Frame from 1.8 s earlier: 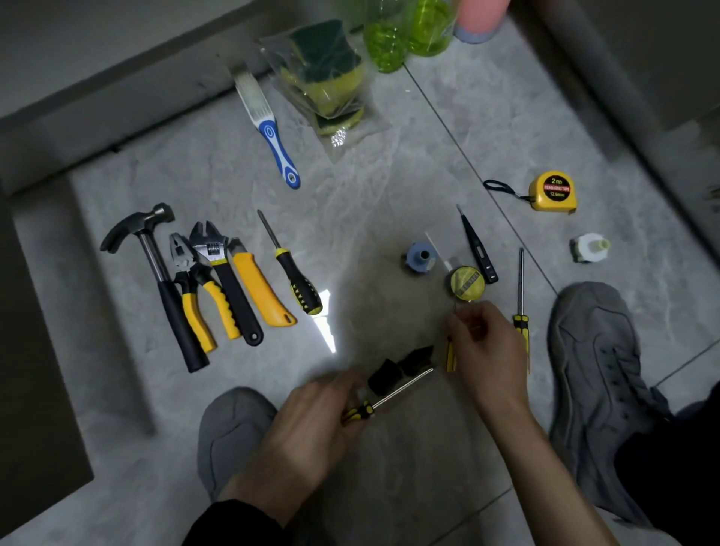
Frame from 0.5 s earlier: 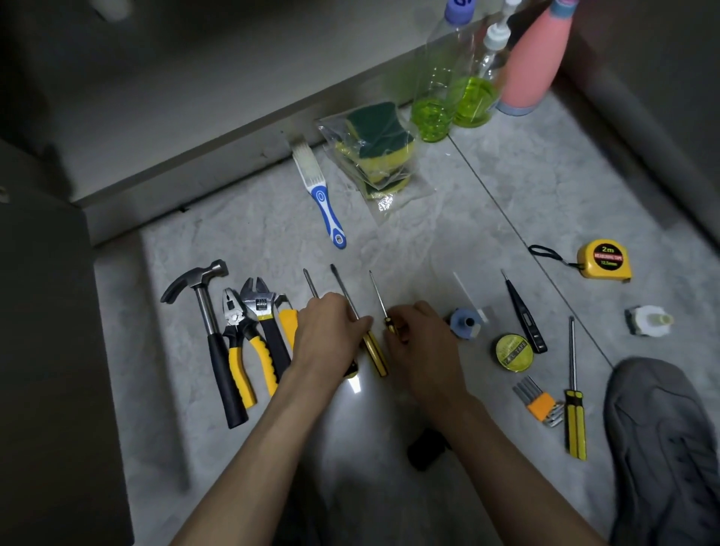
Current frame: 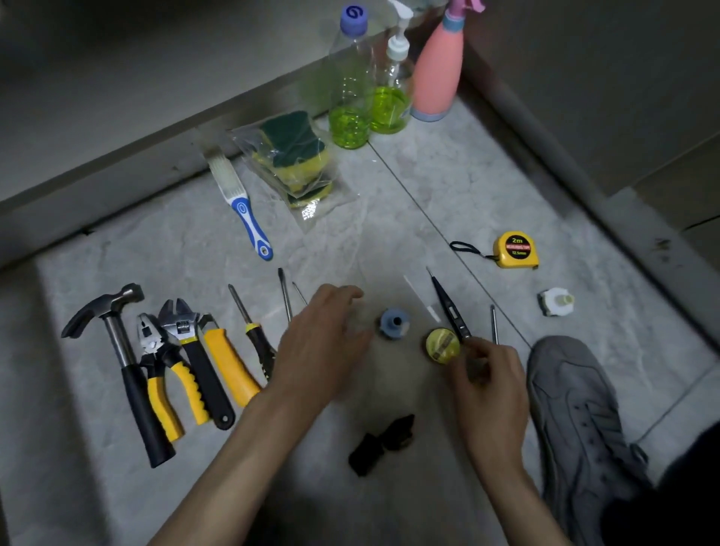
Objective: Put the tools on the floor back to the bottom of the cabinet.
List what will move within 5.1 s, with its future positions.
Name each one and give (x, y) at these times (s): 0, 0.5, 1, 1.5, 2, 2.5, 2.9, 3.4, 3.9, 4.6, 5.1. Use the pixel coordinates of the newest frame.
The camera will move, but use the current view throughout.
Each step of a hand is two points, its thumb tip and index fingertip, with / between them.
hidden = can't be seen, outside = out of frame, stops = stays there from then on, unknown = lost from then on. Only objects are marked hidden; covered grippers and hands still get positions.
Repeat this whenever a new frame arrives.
long yellow and black flathead screwdriver: (495, 329) (497, 362) (408, 288) (347, 311) (354, 314) stops
black plastic bundle: (381, 445) (381, 445) (398, 440) (345, 404) (403, 234) (444, 243) (433, 228) stops
small blue plastic fitting: (394, 323) (422, 280) (422, 279) (421, 278) (421, 278) (436, 265) (447, 255) (443, 246) stops
yellow tape measure: (515, 250) (515, 250) (515, 250) (515, 250) (515, 250) (515, 250) (512, 248) (386, 263) (370, 266) (375, 267) (376, 260)
black voltage tester pen: (450, 308) (450, 308) (450, 308) (450, 308) (460, 297) (481, 309) stops
left hand: (370, 328)/(362, 292) (422, 283)/(428, 265) (408, 442)/(402, 410) (355, 415)/(353, 380) (404, 239)/(407, 230) (458, 264)/(456, 235) (451, 253)/(457, 244) (316, 250)/(327, 239) (381, 341)/(393, 314) (377, 278)/(371, 246) (386, 293)/(390, 254)
right hand: (459, 357)/(464, 343) (490, 376)/(490, 339) (412, 300)/(409, 270) (373, 303)/(365, 293) (462, 311)/(469, 310) (503, 301)/(518, 282) (503, 261)/(523, 231) (373, 283)/(389, 235) (446, 349)/(453, 333) (457, 409)/(465, 386) (452, 400)/(477, 392)

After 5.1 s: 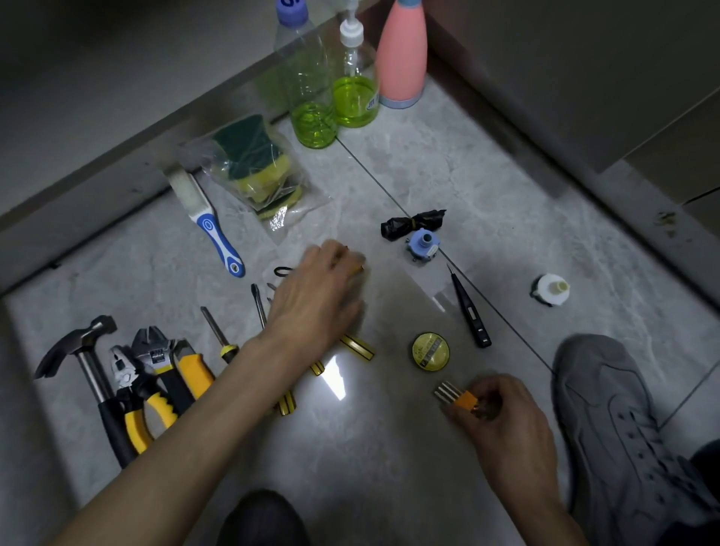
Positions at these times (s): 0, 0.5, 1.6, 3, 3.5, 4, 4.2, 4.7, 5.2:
black plastic bundle: (413, 224) (413, 224) (413, 224) (413, 224) (412, 225) (412, 225) (396, 237) (423, 212) (421, 219)
small blue plastic fitting: (423, 243) (423, 243) (423, 243) hidden (496, 207) (481, 204) stops
small white plastic fitting: (551, 289) (551, 289) (551, 289) (521, 288) (521, 259) (506, 236) (513, 238) stops
yellow tape measure: (353, 266) (335, 263) stops
hex key set in orange holder: (466, 401) (395, 312) (369, 297) hidden hidden (362, 298) stops
clear bottle with purple cap: (305, 81) (305, 81) (305, 81) (305, 81) (305, 81) (305, 81) (305, 81) (305, 81) (306, 64)
left hand: (363, 302)/(364, 259) (349, 359)/(368, 332) (371, 299)/(361, 279) (414, 271)/(440, 241) (489, 202)/(501, 194) (405, 228)/(411, 203) (330, 239)/(335, 230) (287, 220)/(287, 222) outside
right hand: (444, 408)/(470, 399) (398, 316)/(391, 304) (409, 345)/(423, 314) (518, 294)/(528, 268) (514, 254)/(529, 234) (495, 226)/(506, 189) (418, 241)/(395, 210) (408, 179)/(425, 165) outside

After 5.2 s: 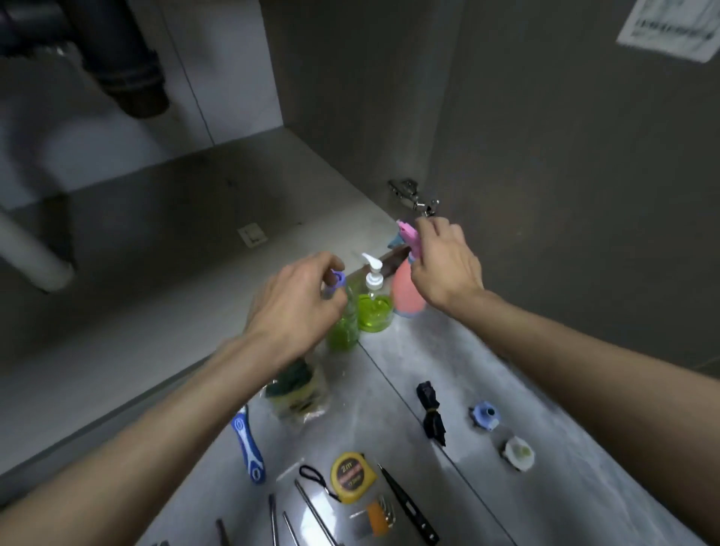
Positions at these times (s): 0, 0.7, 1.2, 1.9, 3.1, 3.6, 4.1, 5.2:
clear bottle with purple cap: (342, 315) (347, 326) (341, 313) (333, 203) (329, 199) (327, 163) (323, 157) (323, 157)
pump bottle of green soap: (374, 306) (377, 304) (374, 304) (377, 291) (374, 240) (368, 234) (358, 208) (353, 197)
pink spray bottle: (407, 284) (421, 292) (418, 261) (418, 261) (418, 261) (418, 261) (418, 261) (397, 293)
bagged green and yellow sponge: (291, 383) (291, 383) (291, 383) (291, 383) (291, 383) (291, 383) (291, 383) (293, 362)
left hand: (339, 291)/(342, 270) (387, 272)/(373, 254) (356, 295)/(336, 281) (336, 171)/(334, 145) (349, 238)/(323, 216) (335, 201)/(326, 182) (292, 224)/(294, 198) (315, 373)/(315, 344)
right hand: (422, 254)/(420, 227) (430, 273)/(426, 262) (380, 271)/(380, 252) (376, 240)/(383, 245) (358, 247)/(386, 206) (351, 243)/(386, 203) (341, 214)/(376, 185) (390, 310)/(417, 293)

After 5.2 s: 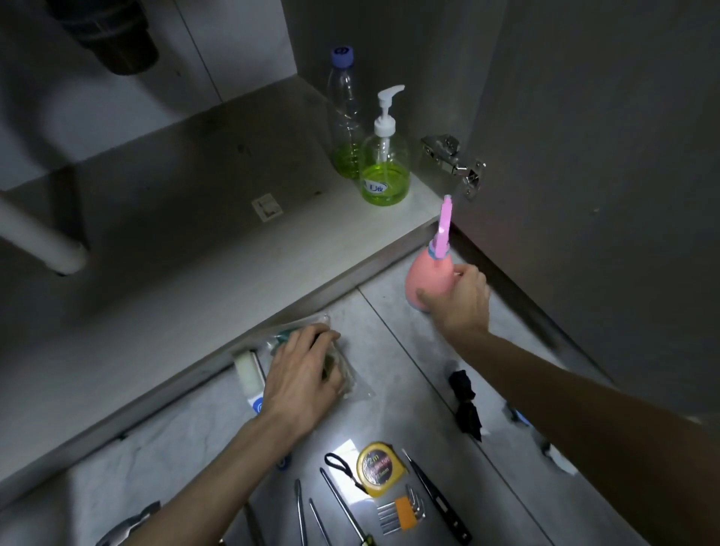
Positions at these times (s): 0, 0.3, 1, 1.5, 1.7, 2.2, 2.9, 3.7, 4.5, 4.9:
pink spray bottle: (431, 277) (419, 286) (407, 192) (401, 182) stops
bagged green and yellow sponge: (315, 352) (304, 351) (294, 312) (274, 291) (262, 288) (223, 291) (224, 280) (261, 246) (359, 232) (353, 219)
bagged green and yellow sponge: hidden hidden (306, 368) (306, 368) (306, 368) (291, 356) (298, 176) (292, 167) stops
bagged green and yellow sponge: hidden hidden hidden (301, 387) (301, 387) (301, 387) (301, 387) (301, 387) (449, 346) (462, 315)
left hand: (339, 366)/(338, 333) (329, 359)/(297, 324) (302, 342)/(287, 285) (278, 312)/(258, 265) (267, 312)/(245, 263) (229, 314)/(205, 273) (225, 300)/(207, 262) (265, 254)/(249, 229) (389, 236)/(356, 231) (377, 234)/(353, 209)
right hand: (422, 293)/(452, 274) (411, 285)/(422, 265) (393, 183)/(419, 160) (385, 182)/(415, 150) (384, 186)/(427, 148) (277, 386)/(314, 320) (295, 190)/(325, 167) (332, 261)/(328, 264) (450, 387)/(468, 357) (459, 355)/(477, 329)

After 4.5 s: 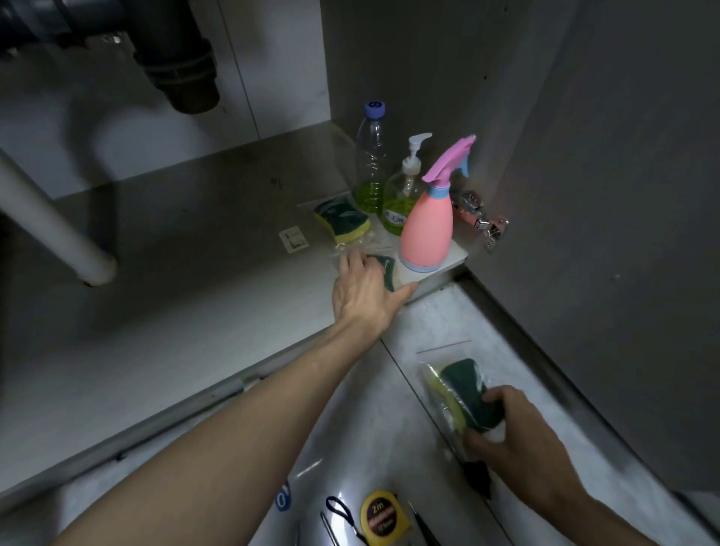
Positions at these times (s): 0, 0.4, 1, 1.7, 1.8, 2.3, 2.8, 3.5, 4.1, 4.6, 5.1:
small blue plastic fitting: (537, 469) (537, 469) (537, 469) (537, 469) (537, 469) (537, 469) (537, 469) (537, 469) (537, 469) (542, 471) (528, 457)
small white plastic fitting: (577, 521) (577, 521) (577, 521) (577, 521) (577, 521) (577, 521) (577, 521) (577, 521) (577, 521) (569, 509) (551, 488)
yellow tape measure: (384, 518) (384, 518) (384, 518) (384, 518) (384, 518) (384, 518) (381, 519) (415, 477) stops
bagged green and yellow sponge: (467, 394) (481, 364) (367, 245) (349, 219) (348, 219) (361, 223) stops
blue and white scrub brush: (283, 493) (283, 493) (283, 493) (283, 493) (283, 493) (253, 447) (296, 446) (326, 271) (326, 260) (323, 255) (323, 255)
left hand: (411, 279)/(379, 270) (399, 275)/(377, 249) (313, 350)/(324, 341) (258, 431)/(267, 432) (254, 434)/(264, 434) (277, 442)/(250, 463) (312, 448)/(291, 466) (330, 273)/(329, 290) (349, 287)/(344, 281) (534, 484)/(540, 445) (528, 482)/(523, 451)
right hand: (462, 437)/(483, 407) (474, 404)/(493, 378) (367, 281)/(386, 248) (370, 244)/(365, 228) (369, 242)/(365, 230) (347, 437)/(346, 446) outside/(363, 491) (412, 504)/(403, 452) (427, 488)/(425, 442) (540, 534)/(563, 484) (528, 496)/(541, 474)

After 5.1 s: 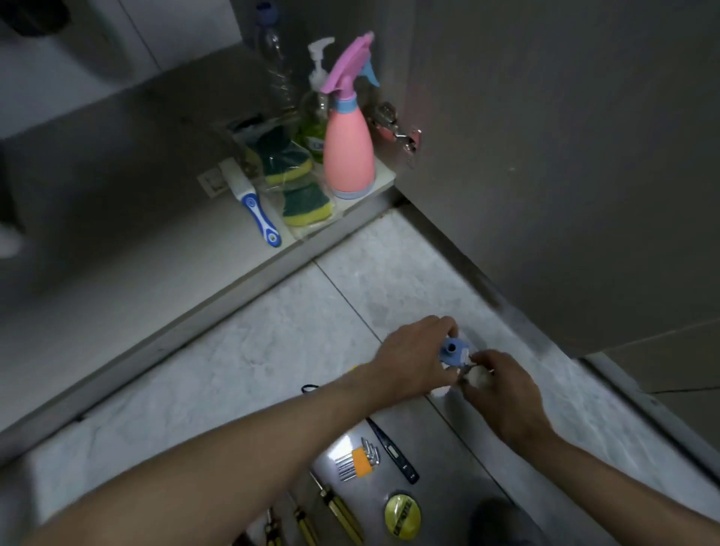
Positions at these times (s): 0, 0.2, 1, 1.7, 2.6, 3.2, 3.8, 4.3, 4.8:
black plastic bundle: (402, 357) (402, 357) (402, 357) (402, 357) (406, 353) (234, 214) (181, 211) (181, 222) (191, 226)
small blue plastic fitting: (453, 352) (361, 314) (183, 213) (216, 196) stops
small white plastic fitting: (477, 375) (423, 337) (235, 245) (235, 226) stops
yellow tape measure: (359, 383) (359, 383) (359, 383) (359, 383) (362, 380) (161, 237) (148, 240) (169, 224) (159, 234)
left hand: (454, 373)/(449, 348) (362, 334)/(361, 305) (201, 223)/(187, 214) (223, 207)/(215, 190) (370, 398)/(366, 357) (181, 251)/(161, 224) (164, 246)/(145, 230) (179, 237)/(172, 223) (330, 407)/(331, 395)
right hand: (460, 385)/(470, 365) (407, 344)/(413, 328) (232, 254)/(225, 221) (225, 241)/(235, 208) (405, 372)/(412, 361) (238, 228)/(243, 213) (200, 217)/(204, 208) (214, 224)/(225, 231) (376, 414)/(396, 419)

